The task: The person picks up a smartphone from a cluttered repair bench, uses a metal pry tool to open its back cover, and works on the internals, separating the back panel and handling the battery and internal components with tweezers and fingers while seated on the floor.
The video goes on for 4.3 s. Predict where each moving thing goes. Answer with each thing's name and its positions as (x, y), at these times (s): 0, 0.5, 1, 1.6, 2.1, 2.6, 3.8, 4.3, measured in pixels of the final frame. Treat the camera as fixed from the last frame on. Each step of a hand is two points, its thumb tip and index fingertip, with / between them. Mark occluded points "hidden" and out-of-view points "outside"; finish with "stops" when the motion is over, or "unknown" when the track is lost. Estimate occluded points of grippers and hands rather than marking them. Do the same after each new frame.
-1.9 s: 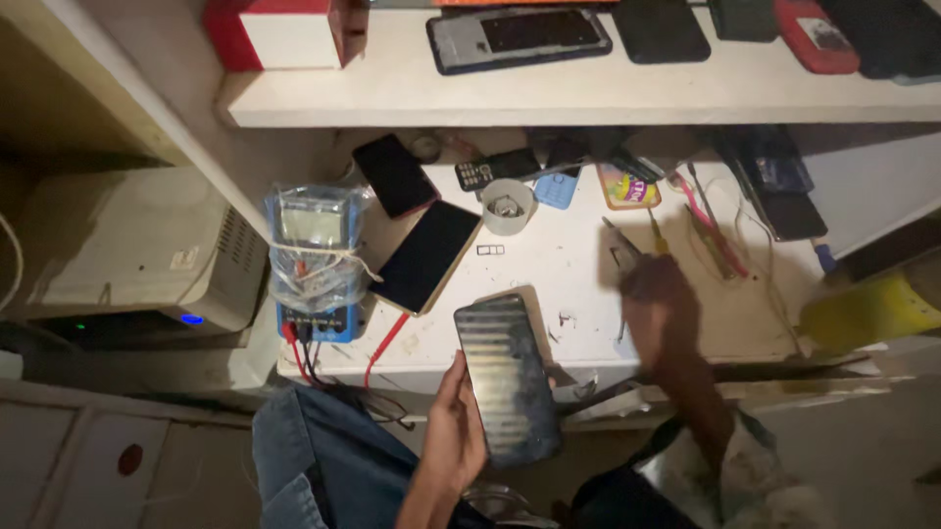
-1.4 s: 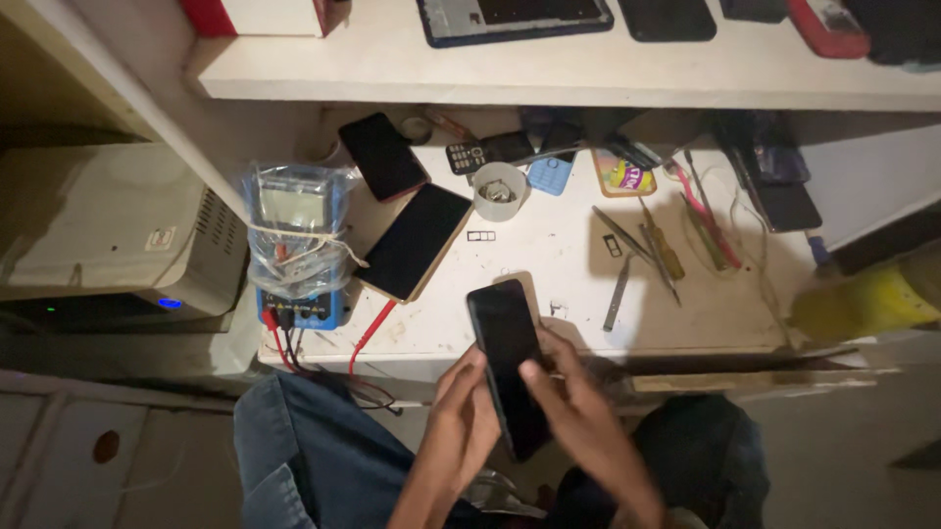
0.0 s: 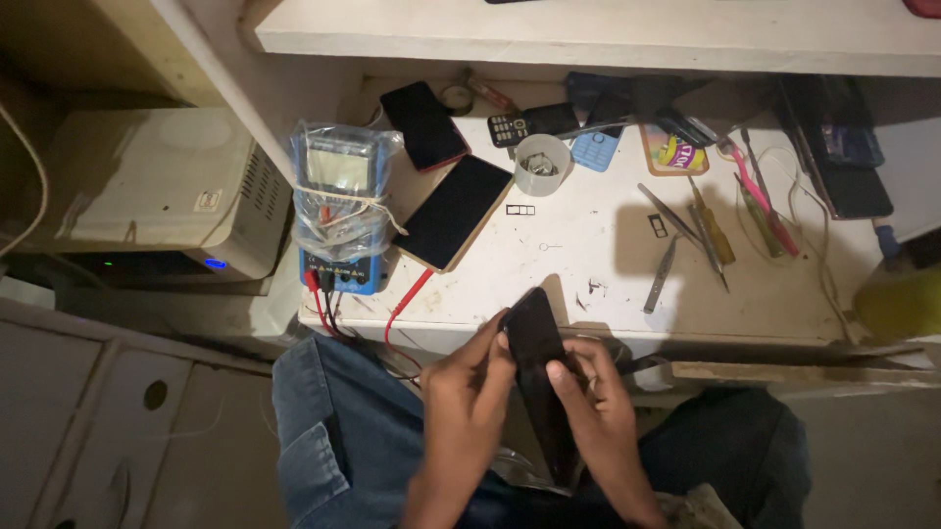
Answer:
black smartphone: (543, 382) (547, 385) (550, 381) (570, 374) (584, 366) (598, 376) (519, 390) (523, 383)
left hand: (500, 342)/(508, 312) (502, 347)/(510, 337) (503, 347)/(507, 364) (552, 394)/(537, 319) (575, 441)/(576, 378) (562, 448)/(562, 396) (477, 383)/(532, 360) (487, 372)/(542, 334)
right hand: (555, 369)/(555, 352) (559, 373)/(566, 351) (562, 374)/(574, 351) (586, 363)/(589, 348) (608, 353)/(601, 344) (615, 350)/(598, 346) (701, 280)/(714, 282) (754, 190)/(778, 188)

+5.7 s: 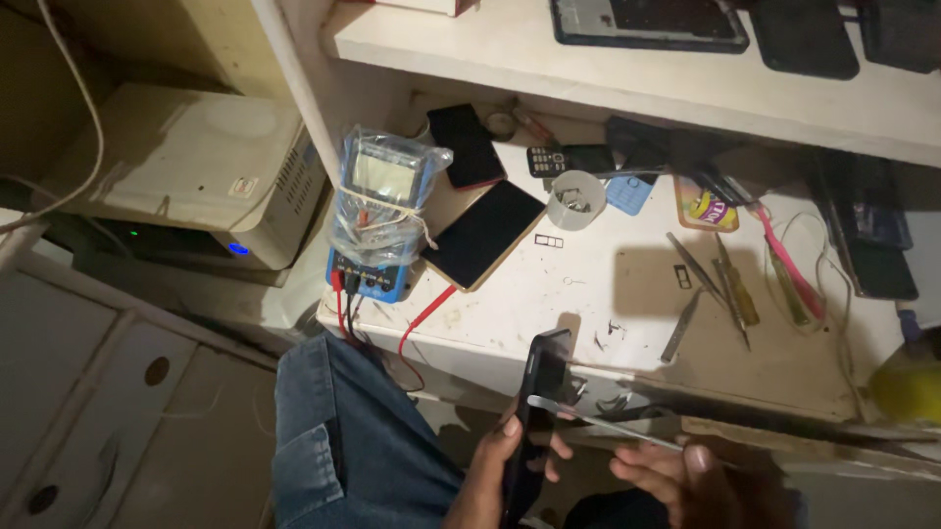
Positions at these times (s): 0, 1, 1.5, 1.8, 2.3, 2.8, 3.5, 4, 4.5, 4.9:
black smartphone: (537, 419) (518, 399) (523, 405) (527, 408) (529, 409) (526, 412) (553, 427) (538, 424) (530, 429) (532, 428)
black phone back cover: hidden (514, 399) (518, 405) (524, 408) (526, 409) (523, 412) (548, 427) (534, 423) stops
metal pry tool: (640, 436) (614, 477) (647, 454) (635, 479) (596, 496) (646, 471) (675, 500) (661, 503) (654, 512) outside
left hand: (509, 418)/(554, 397) (512, 425)/(500, 370) (520, 431)/(505, 369) (525, 438)/(509, 373) (535, 442)/(506, 372) (526, 437)/(506, 373) (535, 452)/(528, 384) (513, 427)/(516, 371) (505, 424)/(509, 372) (507, 428)/(509, 375)
right hand: (705, 456)/(692, 437) (651, 486)/(616, 462) (682, 457)/(675, 427) (671, 488)/(673, 442) (637, 508)/(611, 485) (690, 485)/(688, 464) (639, 483)/(607, 473) (622, 482)/(594, 468) (599, 482)/(571, 472) (583, 500)/(564, 488)

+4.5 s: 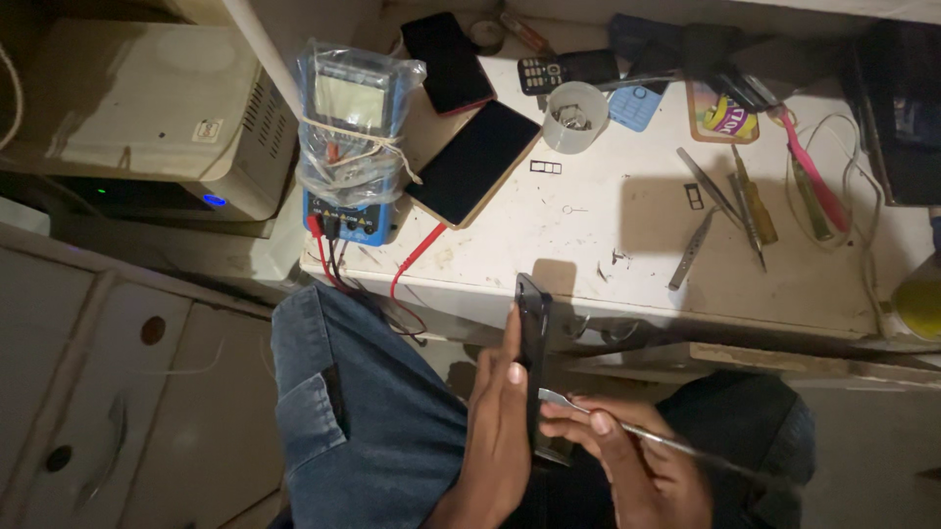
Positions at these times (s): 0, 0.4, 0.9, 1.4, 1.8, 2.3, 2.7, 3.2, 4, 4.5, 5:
black smartphone: (534, 367) (536, 366) (534, 361) (523, 375) (518, 379) (523, 384) (506, 388) (502, 386) (526, 381) (536, 387) (550, 403)
black phone back cover: (531, 367) (533, 366) (530, 361) (519, 375) (513, 380) (518, 384) (502, 388) (498, 386) (523, 381) (533, 388) (545, 403)
metal pry tool: (662, 441) (652, 458) (580, 481) (648, 443) (643, 445) (643, 427) (640, 443) (593, 492) (669, 443) (672, 432) (697, 439)
left hand: (508, 364)/(510, 311) (511, 367)/(510, 315) (513, 371)/(500, 314) (500, 346)/(508, 306) (496, 344)/(500, 306) (501, 336)/(519, 356) (477, 343)/(498, 361) (470, 339)/(480, 350) (498, 334)/(504, 361) (513, 344)/(515, 361) (525, 358)/(526, 382)
right hand: (606, 413)/(578, 405) (590, 430)/(571, 420) (541, 453)/(538, 412) (591, 415)/(563, 408) (582, 425)/(556, 418) (596, 420)/(564, 418) (582, 427)/(555, 426) (553, 446)/(542, 429) (624, 416)/(597, 404) (638, 409)/(611, 394) (656, 410)/(629, 393)

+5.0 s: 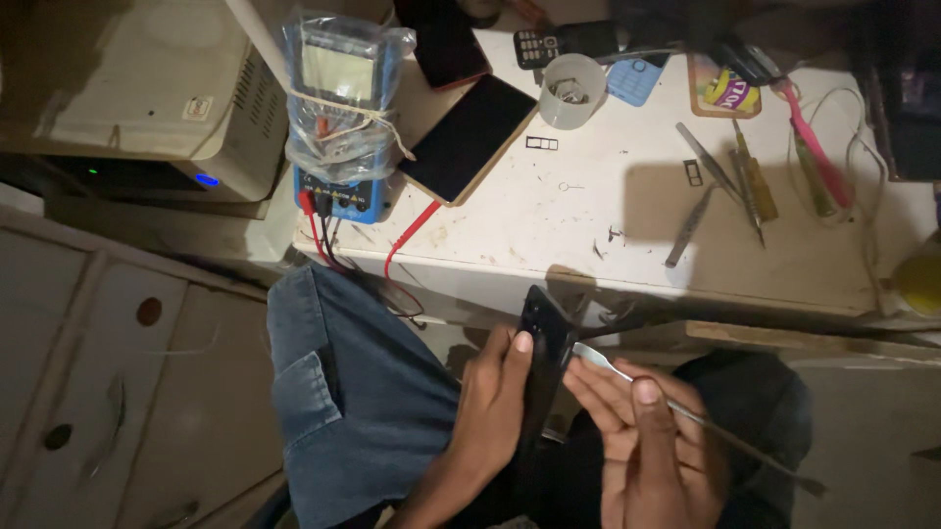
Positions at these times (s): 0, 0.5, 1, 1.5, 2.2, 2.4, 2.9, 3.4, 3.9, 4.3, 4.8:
black smartphone: (545, 382) (547, 389) (546, 393) (546, 398) (546, 388) (557, 380) (544, 368) (535, 369) (523, 380) stops
black phone back cover: (541, 382) (543, 389) (544, 393) (543, 398) (543, 388) (554, 380) (540, 368) (531, 369) (518, 381) stops
metal pry tool: (691, 416) (695, 402) (712, 403) (696, 404) (671, 441) (685, 424) (678, 435) (657, 449) (638, 440) (641, 417) (644, 392)
left hand: (520, 337)/(522, 362) (525, 355)/(523, 358) (528, 375)/(512, 339) (521, 376)/(507, 344) (527, 360)/(500, 325) (580, 409)/(533, 322) (571, 390)/(535, 323) (560, 384)/(531, 316) (522, 353)/(519, 318) (510, 338)/(515, 314) (496, 321)/(496, 336)
right hand: (650, 388)/(624, 371) (661, 383)/(632, 372) (658, 383)/(629, 374) (654, 393)/(630, 380) (637, 406)/(617, 387) (647, 394)/(633, 379) (625, 391)/(602, 374) (607, 400)/(590, 383) (569, 407)/(552, 392) (576, 403)/(551, 397) (602, 387)/(572, 382)

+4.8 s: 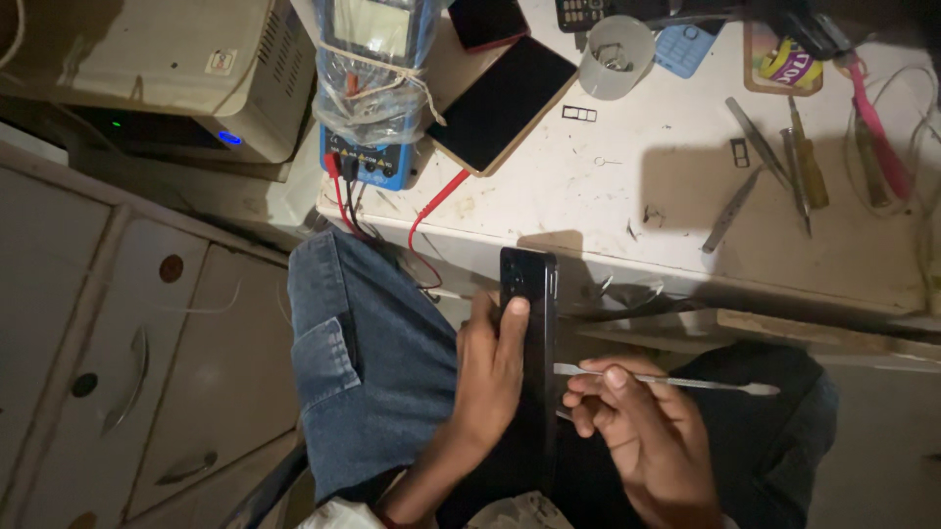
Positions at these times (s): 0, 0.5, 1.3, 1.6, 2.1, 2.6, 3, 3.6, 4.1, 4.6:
black smartphone: (537, 360) (533, 359) (518, 327) (514, 327) (515, 328) (512, 322) (518, 318) (507, 309) stops
black phone back cover: (532, 360) (529, 359) (513, 327) (509, 327) (511, 328) (507, 323) (512, 319) stops
metal pry tool: (666, 381) (642, 453) (649, 392) (646, 389) (641, 386) (641, 432) (651, 402) (654, 392) (642, 387) (635, 427)
left hand: (518, 300)/(516, 315) (506, 297)/(506, 312) (481, 271)/(498, 281) (479, 277)/(503, 296) (489, 287)/(493, 275) (470, 267)/(486, 286) (474, 266)/(496, 273) (464, 262)/(488, 274) (482, 277)/(483, 273) (471, 265)/(487, 280)
right hand: (623, 373)/(592, 366) (567, 392)/(563, 372) (606, 387)/(575, 384) (594, 389)/(569, 384) (583, 384)/(557, 378) (568, 396)/(556, 382) (591, 385)/(564, 377) (595, 390)/(571, 382) (582, 384)/(557, 378) (558, 400)/(544, 389)

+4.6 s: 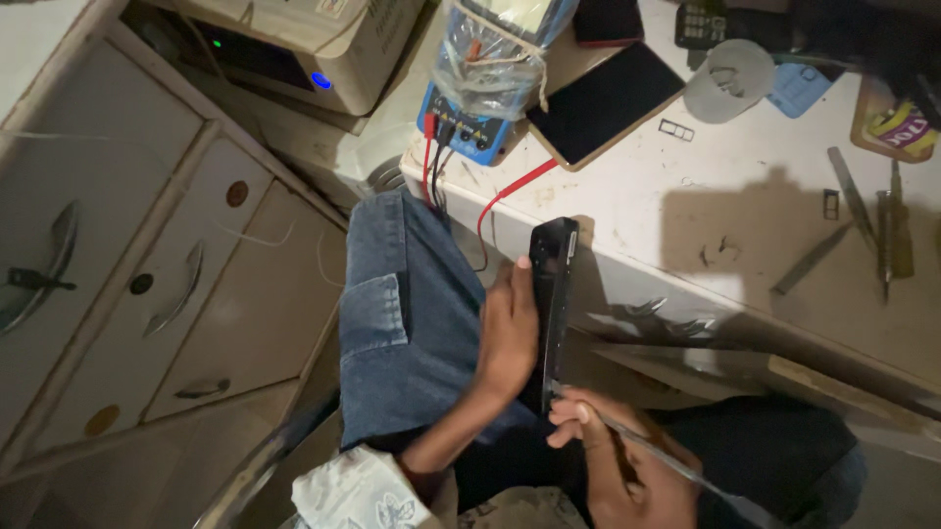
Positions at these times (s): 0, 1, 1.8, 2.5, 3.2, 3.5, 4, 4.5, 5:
black smartphone: (551, 314) (562, 309) (658, 310) (648, 313) (647, 360) (658, 350) (677, 365) (733, 372) (755, 382)
black phone back cover: (547, 314) hidden hidden hidden (611, 339) (607, 315) (612, 319) (618, 313) (631, 320)
metal pry tool: (659, 454) hidden (701, 276) (690, 274) (735, 275) (738, 249) (761, 251) (814, 261) (829, 253)
left hand: (524, 258)/(532, 278) (568, 266)/(589, 267) (632, 336)/(634, 305) (621, 328)/(632, 316) (606, 285)/(628, 286) (611, 252)/(614, 264) (614, 244)/(645, 277) (604, 236)/(651, 270) (612, 237)/(659, 279)
right hand: (584, 410)/(571, 396) (848, 368)/(818, 340) (647, 304)/(661, 270) (632, 308)/(653, 270) (690, 304)/(686, 271) (719, 265)/(696, 246) (753, 266)/(704, 247) (865, 283)/(727, 231) (906, 303)/(757, 252)

